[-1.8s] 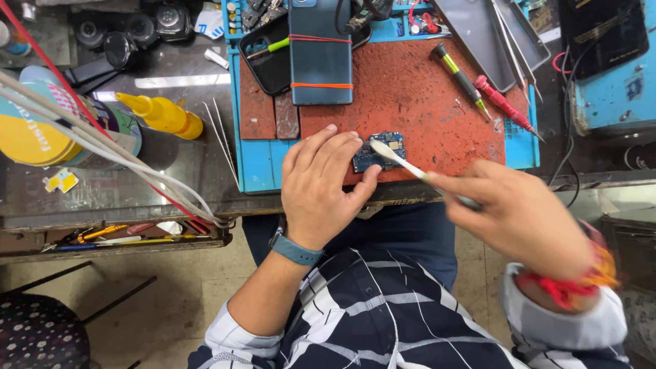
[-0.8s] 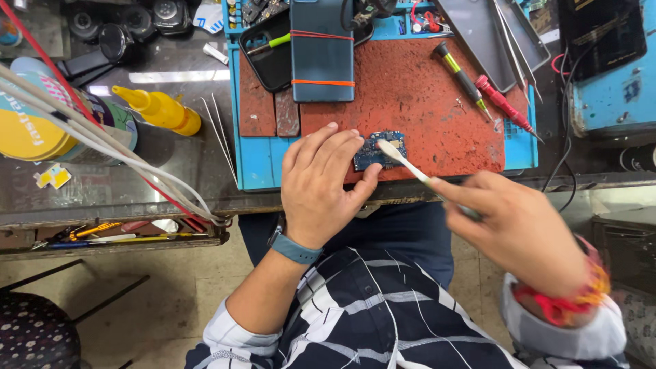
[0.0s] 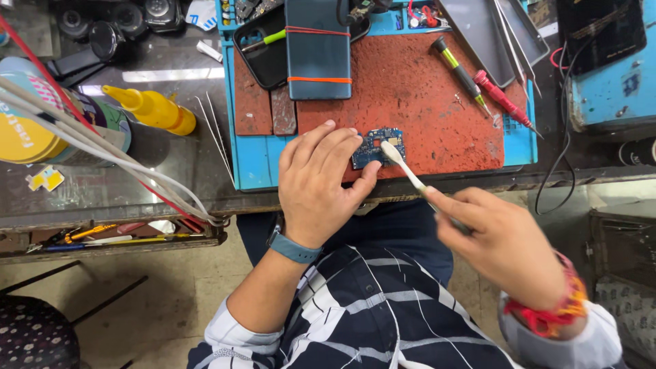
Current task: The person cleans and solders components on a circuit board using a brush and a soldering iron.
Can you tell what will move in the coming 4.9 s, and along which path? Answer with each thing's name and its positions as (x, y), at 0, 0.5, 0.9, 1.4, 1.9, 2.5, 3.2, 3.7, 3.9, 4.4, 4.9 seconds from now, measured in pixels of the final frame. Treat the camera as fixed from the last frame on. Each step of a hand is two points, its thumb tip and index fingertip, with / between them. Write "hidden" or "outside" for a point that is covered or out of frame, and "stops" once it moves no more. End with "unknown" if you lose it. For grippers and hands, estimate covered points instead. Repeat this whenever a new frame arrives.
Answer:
white toothbrush: (424, 192) (420, 184) (419, 182) (438, 202) (457, 194) (450, 193) (435, 169) (472, 140) (475, 128) (456, 116) (456, 116)
small blue circuit board: (377, 149) (380, 148) (380, 148) (383, 149) (386, 150) (382, 150) (378, 155) (388, 160) (386, 157) (382, 151) (377, 151)
left hand: (372, 161)/(356, 139) (379, 164)/(363, 148) (378, 165)/(362, 147) (379, 166)/(363, 150) (357, 156)/(365, 129) (387, 176)/(360, 122) (385, 176)/(358, 120) (381, 187)/(384, 124) (368, 180)/(378, 127) (370, 177)/(368, 127) (379, 176)/(359, 126)
right hand: (438, 227)/(426, 193) (429, 219)/(419, 186) (426, 220)/(418, 183) (445, 237)/(432, 198) (473, 225)/(461, 192) (472, 224)/(449, 193) (453, 199)/(439, 168) (478, 173)/(484, 139) (475, 166)/(479, 130) (485, 135)/(487, 87) outside

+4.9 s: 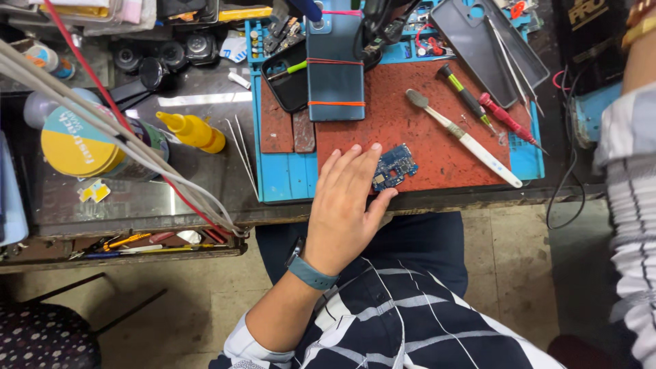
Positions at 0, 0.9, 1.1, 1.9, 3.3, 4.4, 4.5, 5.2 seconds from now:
right hand: (566, 18)/(568, 7) (588, 38)/(594, 29) (601, 60)/(612, 50) (450, 169)/(466, 169) (447, 170)/(461, 170) (454, 172)/(471, 174) stops

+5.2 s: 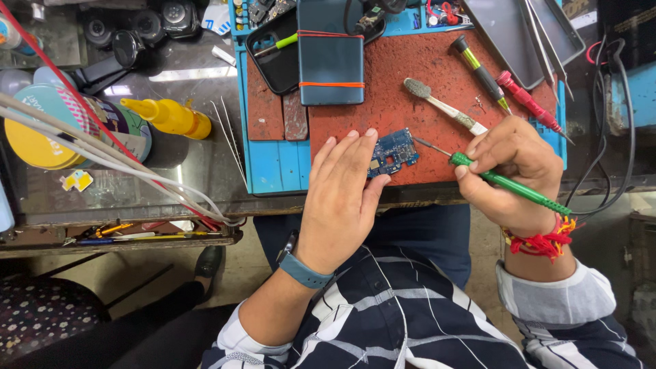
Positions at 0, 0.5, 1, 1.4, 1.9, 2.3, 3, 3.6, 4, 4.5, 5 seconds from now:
green soldering iron: (489, 175) (496, 180) (501, 182) (494, 181) (499, 184) (499, 183) (495, 182) (507, 183) (503, 186) (500, 188) (494, 191)
left hand: (385, 177)/(371, 131) (385, 176)/(372, 132) (382, 176)/(371, 131) (381, 176)/(372, 131) (380, 176)/(371, 132) (381, 176)/(370, 132) (381, 176)/(370, 132) (382, 175)/(369, 131) (387, 176)/(366, 129) (389, 179)/(366, 130) (399, 186)/(370, 133)
right hand: (460, 165)/(478, 170) (463, 170)/(483, 175) (466, 172)/(489, 179) (461, 171)/(482, 176) (464, 175)/(487, 182) (464, 174)/(487, 180) (461, 170)/(483, 177) (473, 173)/(494, 181) (470, 180)/(490, 184) (464, 183)/(485, 185) (460, 187)/(481, 187)

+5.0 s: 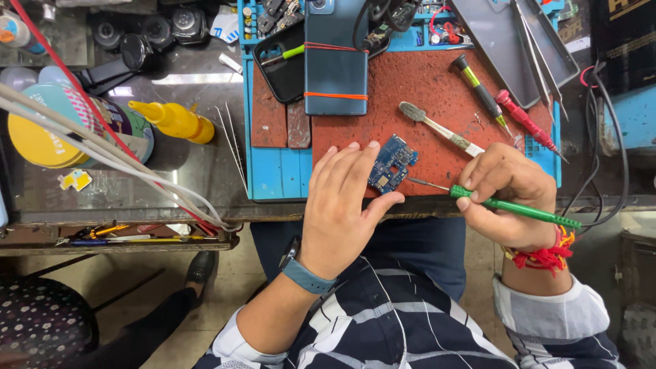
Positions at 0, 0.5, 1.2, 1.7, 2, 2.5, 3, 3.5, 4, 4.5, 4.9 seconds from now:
left hand: (400, 196)/(374, 144) (400, 196)/(376, 153) (400, 197)/(375, 151) (401, 197)/(375, 151) (400, 197)/(375, 151) (401, 196)/(375, 150) (403, 197)/(375, 151) (393, 206)/(384, 158) (390, 198)/(385, 167) (391, 197)/(384, 168) (393, 197)/(380, 178)

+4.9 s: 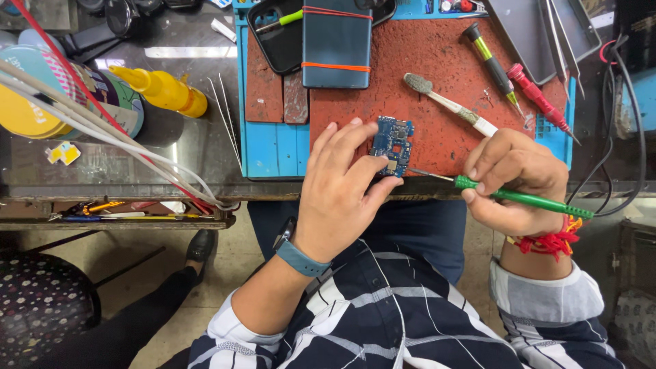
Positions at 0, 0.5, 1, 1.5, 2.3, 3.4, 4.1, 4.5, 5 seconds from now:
left hand: (395, 183)/(382, 162) (398, 183)/(379, 165) (393, 186)/(389, 141) (394, 186)/(386, 136) (393, 186)/(385, 134) (391, 188)/(383, 126) stops
right hand: (465, 189)/(487, 191) (463, 189)/(485, 191) (467, 191)/(490, 189) (453, 193)/(476, 193) (451, 193)/(474, 194) (457, 194)/(481, 193) stops

